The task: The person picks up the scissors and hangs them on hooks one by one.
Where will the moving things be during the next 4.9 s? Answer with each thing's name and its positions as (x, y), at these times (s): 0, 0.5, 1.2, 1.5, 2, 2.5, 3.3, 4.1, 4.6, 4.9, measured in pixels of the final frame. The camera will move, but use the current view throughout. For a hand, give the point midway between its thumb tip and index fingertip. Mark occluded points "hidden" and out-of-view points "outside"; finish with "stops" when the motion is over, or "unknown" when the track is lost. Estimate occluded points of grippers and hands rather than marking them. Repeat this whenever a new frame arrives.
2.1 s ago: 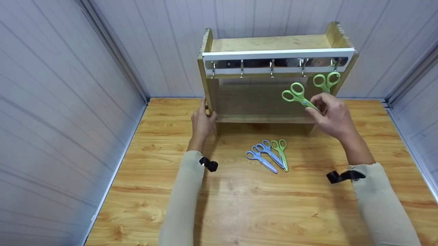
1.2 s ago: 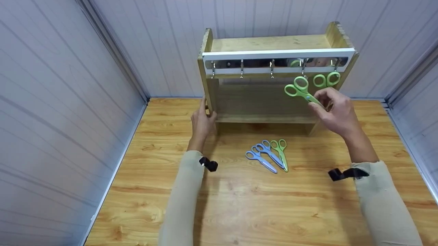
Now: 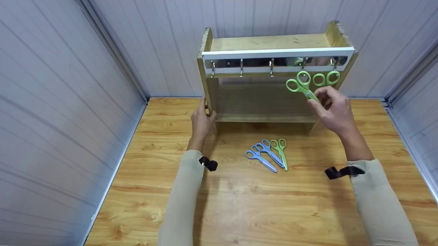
green scissors: (305, 90) (305, 90) (302, 91) (300, 91) (298, 90) stops
right hand: (310, 97) (309, 98) (303, 103) (301, 106) (299, 110) (297, 111) (296, 111) (290, 118) (288, 124) (286, 126)

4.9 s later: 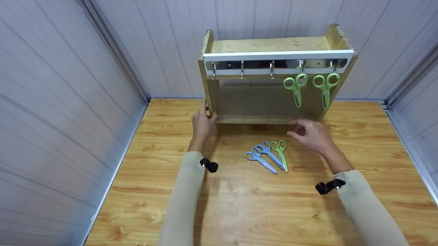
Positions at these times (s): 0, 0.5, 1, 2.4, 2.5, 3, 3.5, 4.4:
right hand: (287, 128) (284, 134) (283, 138) (280, 153) (280, 153) (280, 156) (280, 156) (283, 155)

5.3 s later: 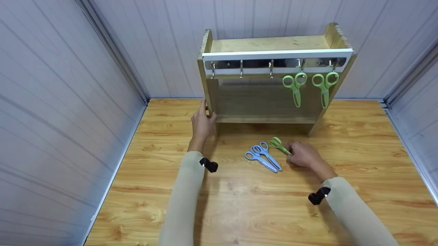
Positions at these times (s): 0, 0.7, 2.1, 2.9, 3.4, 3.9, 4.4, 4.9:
green scissors: (281, 148) (281, 147) (280, 145) (280, 143) (279, 140) (278, 139) (277, 135) (275, 132)
right hand: (287, 155) (285, 153) (287, 152) (284, 147) (283, 145) (283, 143) (283, 140) (282, 136)

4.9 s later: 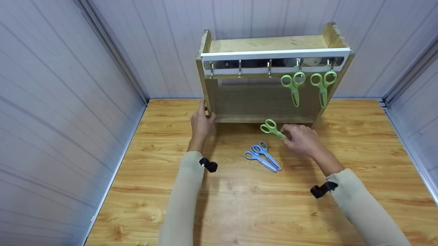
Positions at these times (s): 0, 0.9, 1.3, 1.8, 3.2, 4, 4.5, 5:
green scissors: (274, 131) (274, 129) (274, 125) (274, 121) (272, 109) (269, 102) (270, 98) (270, 94)
right hand: (281, 136) (280, 134) (280, 131) (280, 127) (278, 116) (274, 109) (274, 106) (274, 102)

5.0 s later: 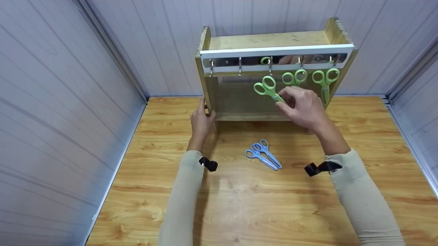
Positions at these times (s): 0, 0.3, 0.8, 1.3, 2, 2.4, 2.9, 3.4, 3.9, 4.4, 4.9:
right hand: (275, 100) (275, 98) (275, 97) (274, 98) (273, 103) (272, 107) (271, 110) (270, 111) (270, 111) (267, 117) (266, 124)

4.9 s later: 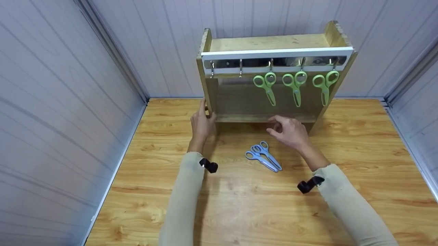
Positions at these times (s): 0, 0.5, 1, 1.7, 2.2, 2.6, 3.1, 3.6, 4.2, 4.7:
right hand: (266, 125) (264, 134) (266, 142) (265, 150) (266, 153) (267, 156) (267, 156) (268, 156) (271, 159) (270, 159)

